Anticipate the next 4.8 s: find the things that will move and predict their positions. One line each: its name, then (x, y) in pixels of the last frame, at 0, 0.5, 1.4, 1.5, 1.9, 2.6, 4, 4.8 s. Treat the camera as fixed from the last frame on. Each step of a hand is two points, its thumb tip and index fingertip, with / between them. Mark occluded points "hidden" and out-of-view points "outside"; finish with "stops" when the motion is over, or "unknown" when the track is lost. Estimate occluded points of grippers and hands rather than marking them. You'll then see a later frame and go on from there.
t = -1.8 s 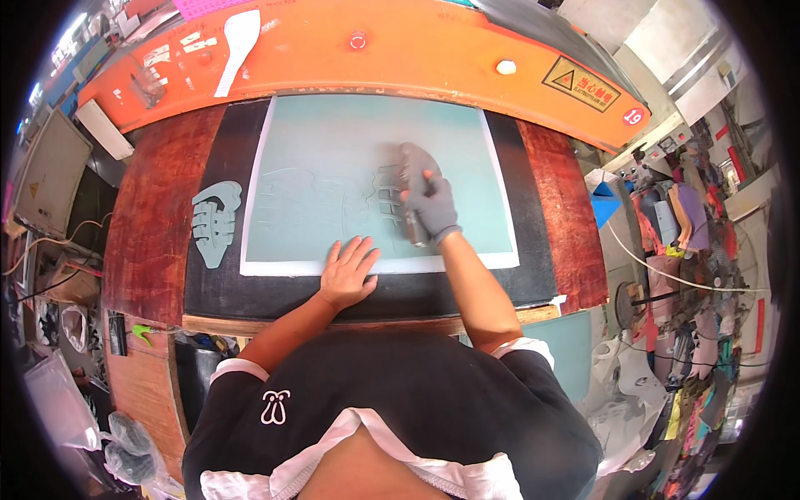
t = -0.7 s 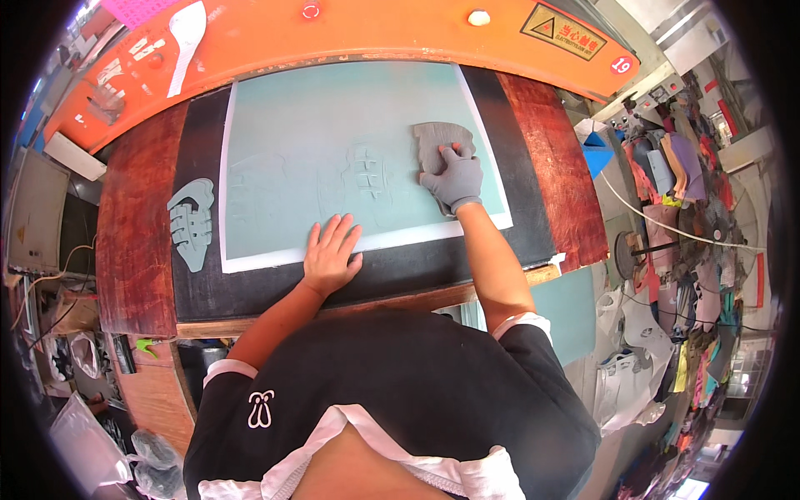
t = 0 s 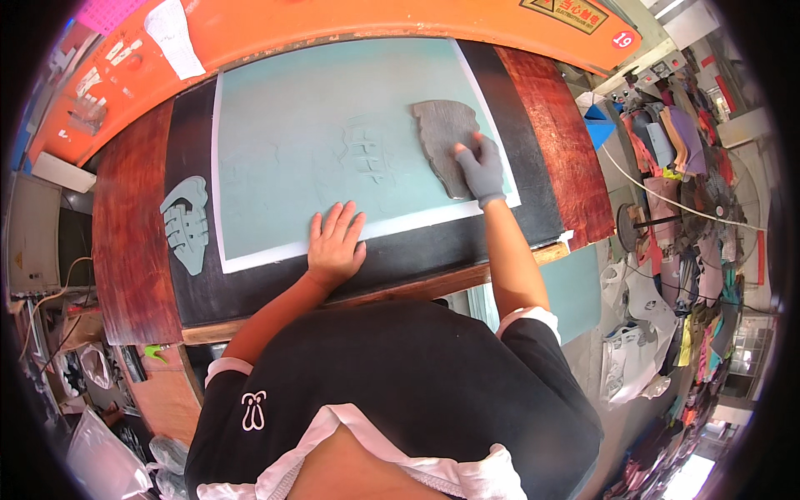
grey metal cutting die: (448, 144) (465, 132) (465, 132) (465, 132) (465, 132) (465, 132) (535, 322) (551, 356)
large pale green sheet: (350, 141) (350, 141) (350, 141) (350, 141) (350, 141) (350, 141) (378, 376) (371, 399)
wooden sliding table with black mat: (350, 179) (371, 172) (379, 224) (367, 224) (352, 217) (342, 277) (349, 319) (349, 319)
left hand: (360, 245)/(361, 217) (376, 230)/(381, 207) (339, 262)/(327, 269) (326, 263)/(316, 271) (299, 268)/(287, 276) (357, 367)/(340, 368) (423, 414)/(428, 394) (323, 438)/(326, 434)
right hand: (456, 150)/(475, 137) (474, 254)/(479, 253) (504, 191)/(493, 191) (438, 227)/(440, 227) (395, 245)/(401, 241) (439, 331)/(443, 331) (527, 327)/(546, 305) (366, 445)/(349, 435)

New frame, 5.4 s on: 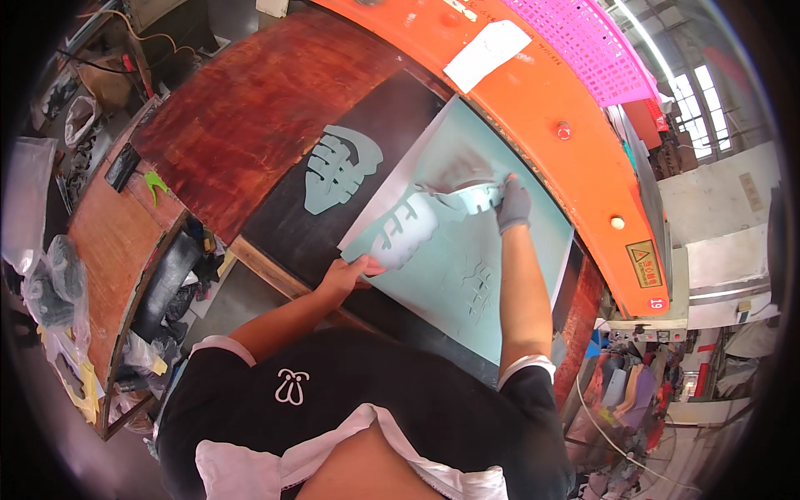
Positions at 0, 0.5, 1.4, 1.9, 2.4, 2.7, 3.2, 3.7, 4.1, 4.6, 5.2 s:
large pale green sheet: (465, 225) (466, 226) (470, 235) (478, 240) (484, 244) (473, 243) (491, 253) (480, 247) (464, 240) (457, 225) (457, 225)
bunch of pale green cut-out pieces: (460, 190) (465, 232) (501, 202) (481, 282) (471, 283) (524, 242) (517, 312) (507, 319) (587, 257) (594, 312) (576, 320)
left hand: (367, 257)/(376, 264) (390, 288)/(400, 295) (398, 289)/(410, 297) (437, 327)/(443, 333) (441, 325)/(448, 332) (435, 326)/(442, 333) (472, 357)/(476, 364) (473, 345)/(478, 349) (472, 348)/(476, 353) (479, 386)/(474, 385) (519, 327)/(516, 312)
right hand: (512, 177)/(502, 180) (475, 249)/(479, 237) (556, 190)/(547, 196) (475, 319)/(480, 306) (484, 306)/(481, 309) (575, 234)/(570, 235) (500, 352)/(505, 344) (495, 351)/(503, 336) (620, 255)/(613, 249) (628, 301)/(620, 288) (626, 316)/(617, 295)

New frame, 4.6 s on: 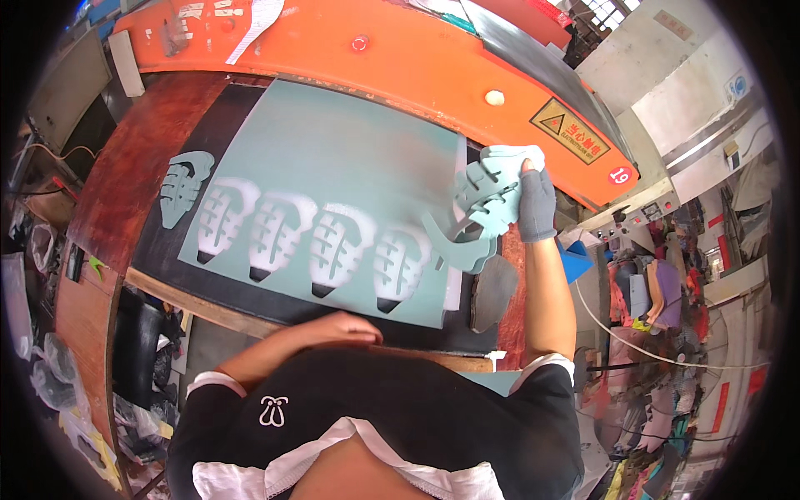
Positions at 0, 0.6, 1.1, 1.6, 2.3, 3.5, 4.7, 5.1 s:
large pale green sheet: (338, 194) (338, 194) (338, 194) (338, 194) (338, 194) (338, 194) (324, 220) (332, 222)
bunch of pale green cut-out pieces: (488, 197) (398, 200) (331, 167) (252, 175) (269, 147) (181, 181) stops
left hand: (373, 341)/(378, 343) (349, 249)/(364, 236) (290, 249)/(256, 181) (155, 169)/(166, 150) (223, 183)/(248, 178) (166, 237)/(167, 229) (182, 306)/(184, 296) (242, 228)/(236, 200)
right hand: (525, 162)/(512, 154) (465, 157)/(449, 143) (389, 85)/(362, 68) (263, 70)/(225, 103) (276, 78)/(299, 74) (184, 225)/(180, 208) (448, 367)/(448, 372) (449, 293)/(457, 297)

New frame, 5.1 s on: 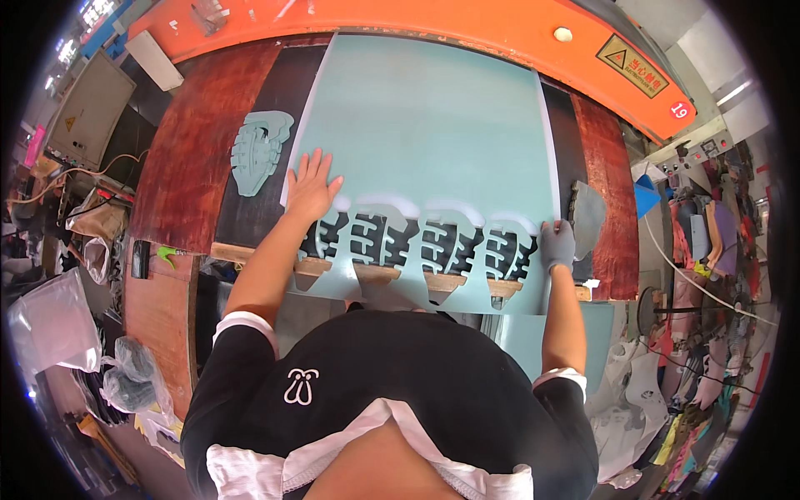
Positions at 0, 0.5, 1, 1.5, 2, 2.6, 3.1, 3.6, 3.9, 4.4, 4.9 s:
grey metal cutting die: (586, 217) (585, 215) (590, 214) (470, 135) (361, 134) (351, 130) (330, 133) stops
wooden sliding table with black mat: (406, 162) (406, 162) (406, 162) (406, 162) (406, 162) (406, 162) (406, 162) (406, 162) (406, 162) (398, 159) (388, 162)
left hand: (336, 179)/(324, 153) (316, 188)/(306, 170) (300, 206)/(299, 191) (305, 209)/(307, 194) (308, 209)/(307, 192) (316, 186)/(318, 170) unknown
right hand: (545, 223)/(551, 227) (567, 219)/(596, 212) (590, 207)/(595, 206) (477, 137)/(481, 127) (359, 152)/(393, 124) (344, 153)/(372, 122) (322, 155)/(350, 124) (325, 149)/(353, 125) (331, 145)/(360, 124) (499, 265)/(515, 264) (496, 247)/(505, 245)

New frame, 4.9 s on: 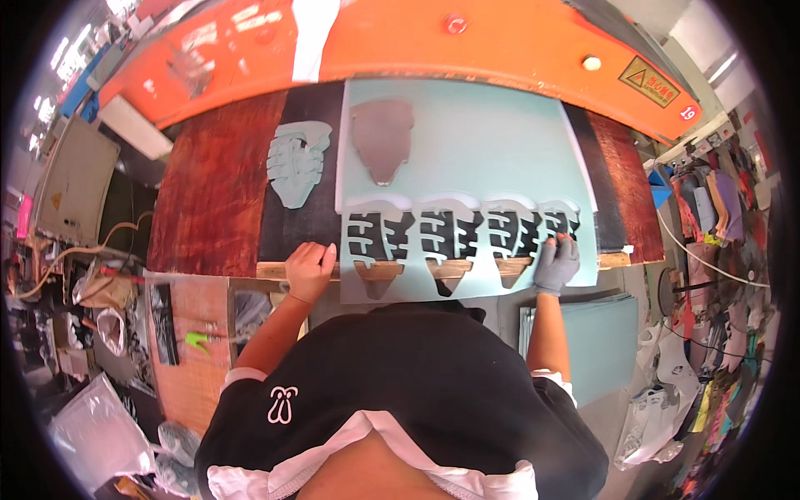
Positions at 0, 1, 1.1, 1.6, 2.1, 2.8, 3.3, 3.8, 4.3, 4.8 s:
grey metal cutting die: (381, 136) (381, 136) (381, 136) (381, 136) (381, 136) (394, 298) (451, 315) stops
wooden sliding table with black mat: (422, 175) (413, 227) (413, 223) (417, 225) (408, 316) (412, 377) (412, 377) (412, 377) (412, 377) (421, 370)
left hand: (332, 247)/(321, 259) (324, 228)/(320, 238) (325, 228)/(320, 238) (336, 252)/(325, 264) (357, 366)/(343, 377) (382, 400)/(374, 382) (380, 406)/(373, 390) (376, 406)/(370, 391) (376, 409)/(369, 393) (359, 430)/(353, 426)
right hand: (551, 240)/(557, 237) (577, 206)/(576, 209) (575, 207)/(575, 210) (582, 234)/(581, 237) (490, 292)/(515, 264) (374, 343)/(399, 303) (429, 349)/(453, 315) (427, 350)/(454, 316) (425, 348)/(453, 317) (528, 396)/(543, 389)

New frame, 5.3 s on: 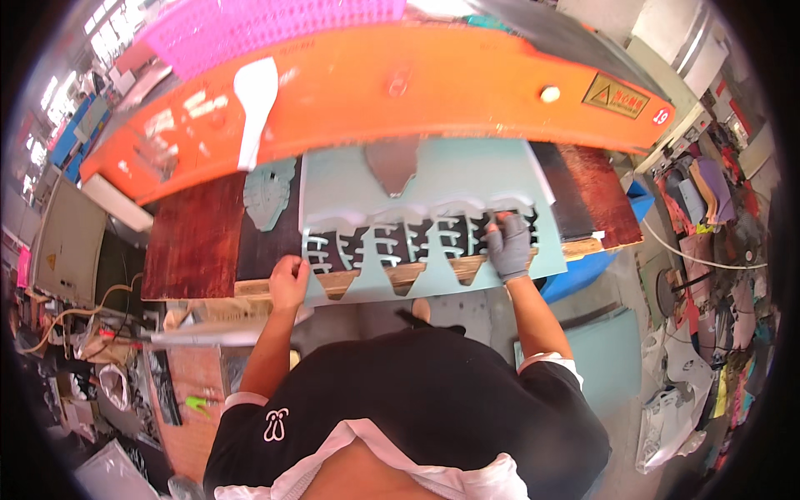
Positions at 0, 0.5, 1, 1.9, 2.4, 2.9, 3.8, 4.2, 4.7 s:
grey metal cutting die: (391, 160) hidden hidden (400, 206) (404, 240) (454, 238) (465, 248) stops
wooden sliding table with black mat: (388, 203) (394, 172) (405, 166) (378, 256) (391, 304) (391, 304) (391, 304) (391, 304) (418, 240)
left hand: (304, 263)/(298, 264) (300, 190)/(294, 194) (301, 188)/(290, 196) (317, 335)/(306, 345) (350, 331)/(340, 309) (375, 332)/(371, 312) unknown
right hand: (498, 224)/(505, 218) (536, 142)/(535, 147) (521, 163)/(525, 176) (400, 228)/(422, 195) (373, 260)/(406, 224) (434, 248)/(456, 218) (446, 265)/(467, 233) (507, 278)/(530, 255) (567, 280)/(570, 279)

